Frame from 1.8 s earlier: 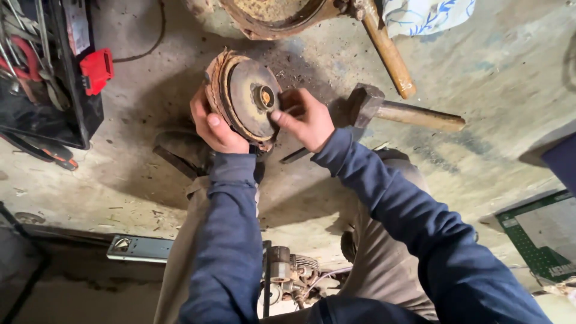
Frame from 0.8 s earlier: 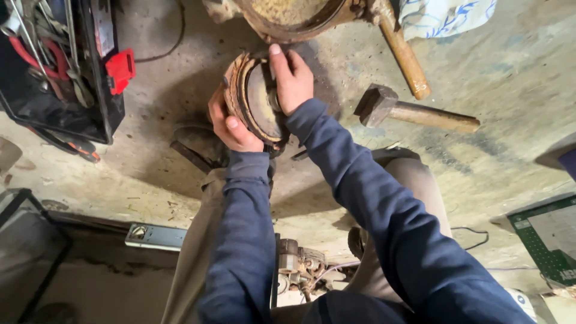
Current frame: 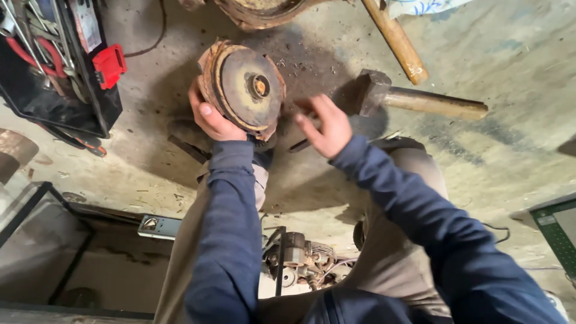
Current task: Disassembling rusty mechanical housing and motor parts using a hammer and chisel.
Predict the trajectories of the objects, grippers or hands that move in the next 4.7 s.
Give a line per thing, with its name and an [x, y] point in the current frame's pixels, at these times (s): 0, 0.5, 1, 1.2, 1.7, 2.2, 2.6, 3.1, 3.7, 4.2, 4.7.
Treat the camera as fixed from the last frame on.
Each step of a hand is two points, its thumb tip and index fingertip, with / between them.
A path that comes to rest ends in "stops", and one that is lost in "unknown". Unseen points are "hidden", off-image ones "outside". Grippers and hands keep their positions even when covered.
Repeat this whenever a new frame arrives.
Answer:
rusty pump impeller and rotor assembly: [245, 90] [223, 73] [216, 73] [217, 71] [229, 76] stops
wooden-handled club hammer: [409, 99] [409, 99] [409, 99] [409, 99] [409, 99] [409, 99] [409, 99] [411, 122] [394, 111] [330, 116] [334, 130]
short steel chisel: [301, 145] [301, 145] [301, 145] [293, 150] [311, 130] [287, 144] [269, 129] [224, 127] [237, 121] [251, 119] [263, 116]
left hand: [200, 105]/[200, 73] [159, 54]/[176, 47] [152, 62]/[173, 53] [152, 60]/[174, 47] [250, 162]/[250, 132] [280, 144]/[288, 132] [275, 135]/[267, 119] [251, 135]/[244, 133] [254, 128]/[238, 125] [258, 131]/[250, 119] [257, 126]/[253, 119]
right hand: [299, 117]/[299, 101] [363, 115]/[365, 109] [318, 158]/[313, 145] [316, 152]/[312, 145] [320, 153]/[327, 145] [286, 165]/[292, 162] [267, 151]/[277, 142] [361, 141]/[384, 112] [382, 153]/[404, 134] [307, 199]/[315, 179] [301, 217]/[307, 206]

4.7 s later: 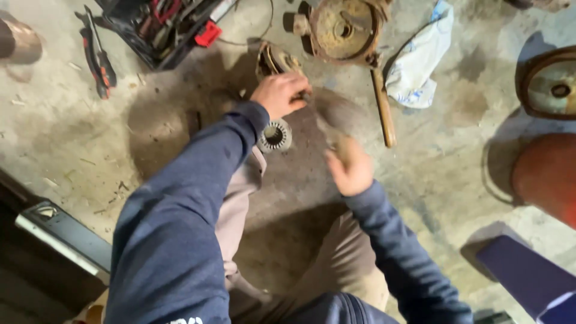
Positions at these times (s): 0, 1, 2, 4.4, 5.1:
rusty pump impeller and rotor assembly: [279, 61] [288, 74] [270, 80] stops
wooden-handled club hammer: [338, 133] [334, 128] [392, 159] [364, 167] [364, 167]
short steel chisel: [303, 95] hidden hidden [321, 114] [358, 123]
left hand: [302, 97]/[302, 89] [279, 113]/[264, 47] [211, 85]/[223, 68] [232, 85]/[227, 73] [195, 148]/[175, 137]
right hand: [338, 155]/[344, 147] [345, 147]/[347, 156] [388, 172]/[378, 177] [327, 125]/[321, 143] [374, 133]/[372, 140]

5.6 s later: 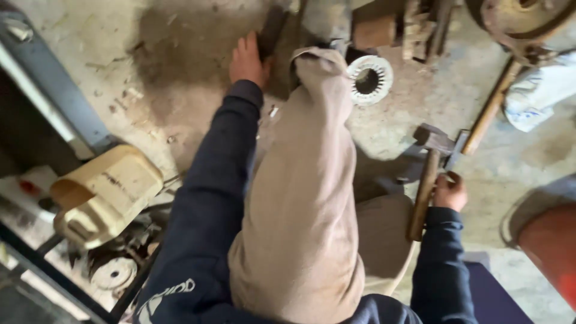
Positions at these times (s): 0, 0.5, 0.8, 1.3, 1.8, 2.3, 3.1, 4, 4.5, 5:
wooden-handled club hammer: [428, 173] [428, 173] [428, 173] [420, 161] [445, 190] [450, 239] [443, 242] outside [427, 195] [408, 196]
short steel chisel: [456, 151] [507, 153] stops
long flat steel bar: [271, 31] [249, 86] [352, 178] [515, 165] [445, 138] [437, 137] [394, 134] [385, 121] [429, 97] [338, 84]
left hand: [270, 61]/[252, 34] [252, 92]/[260, 82] [361, 211]/[373, 185] [499, 219]/[498, 193] [434, 193]/[434, 184] [419, 155]/[441, 159] [398, 129]/[406, 131] [392, 146]/[399, 121] [376, 119]/[386, 110] [307, 109]/[281, 85]
right hand: [442, 175]/[446, 173] [450, 173]/[435, 171] [448, 170]/[436, 167] [442, 164]/[430, 159] [446, 201]/[440, 186] [441, 262]/[450, 246] [419, 256]/[421, 246] outside [425, 211]/[418, 210] [407, 205]/[403, 204]

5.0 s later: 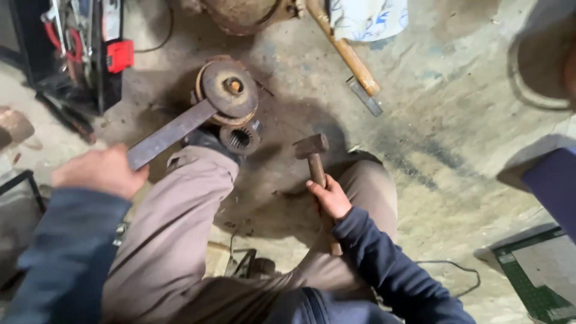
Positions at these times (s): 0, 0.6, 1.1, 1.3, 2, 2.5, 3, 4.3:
wooden-handled club hammer: [317, 173] [226, 109] outside [124, 110] [171, 135] [112, 112] [221, 123] [311, 115]
long flat steel bar: [167, 139] [164, 120] [138, 120] [147, 124] [140, 120] [156, 141] [148, 141] [161, 147]
left hand: [146, 168]/[122, 163] [160, 141]/[152, 135] [161, 141]/[155, 140] [164, 140]/[163, 139] [166, 153]/[165, 151] [169, 153]/[170, 153] [164, 161]/[160, 158] [180, 173]/[170, 173]
right hand: [309, 182]/[312, 182] [248, 140]/[256, 112] [141, 90]/[129, 53] [199, 129]/[191, 121] [223, 128]/[239, 131] [196, 110]/[211, 115] [263, 124]/[272, 139] [325, 132]/[341, 123]

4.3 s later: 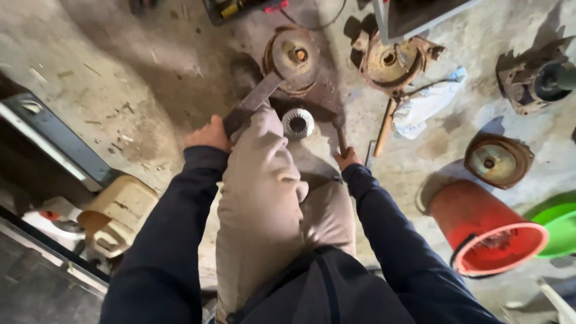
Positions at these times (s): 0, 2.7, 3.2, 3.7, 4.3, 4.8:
rusty pump impeller and rotor assembly: [292, 61] hidden [395, 158] [343, 147] [333, 144] [331, 141]
wooden-handled club hammer: [341, 137] [360, 125] stops
long flat steel bar: [250, 103] [233, 141] [255, 144] stops
left hand: [227, 131]/[218, 126] [235, 143]/[226, 125] [367, 149]/[371, 144] [371, 202]/[371, 166] [392, 200]/[384, 167] [402, 192]/[387, 184]

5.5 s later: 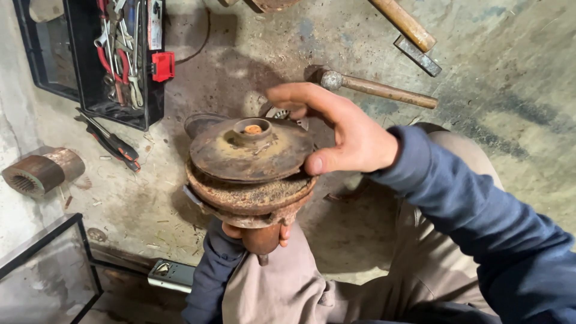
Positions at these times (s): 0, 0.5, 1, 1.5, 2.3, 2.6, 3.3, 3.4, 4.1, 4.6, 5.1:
rusty pump impeller and rotor assembly: [252, 171] [245, 157] [237, 118] [234, 63] [221, 88] stops
wooden-handled club hammer: [367, 87] [367, 87] [367, 87] [367, 87] [357, 107] [353, 115] [349, 119] [348, 118] [314, 139] stops
long flat steel bar: [139, 215] [139, 215] [139, 215] [139, 215] [139, 215] [204, 193] [47, 223] outside outside [44, 167] [22, 161]
left hand: [228, 199]/[291, 199] [198, 194]/[278, 207] [247, 165]/[231, 131] [246, 97]/[231, 87] [202, 173]/[194, 167] [249, 188]/[228, 192] [144, 182]/[125, 189] [118, 175]/[93, 184] [139, 173]/[129, 173] [199, 186]/[199, 155] [220, 164]/[221, 128]
right hand: [309, 160]/[278, 91] [211, 109]/[202, 129] [226, 69]/[238, 90] [248, 40]/[264, 52] [296, 94]/[304, 72] [322, 126]/[337, 104] [343, 140]/[351, 123] [344, 139]/[352, 123] [230, 194]/[225, 149] [241, 172]/[234, 188] [204, 142]/[191, 148]

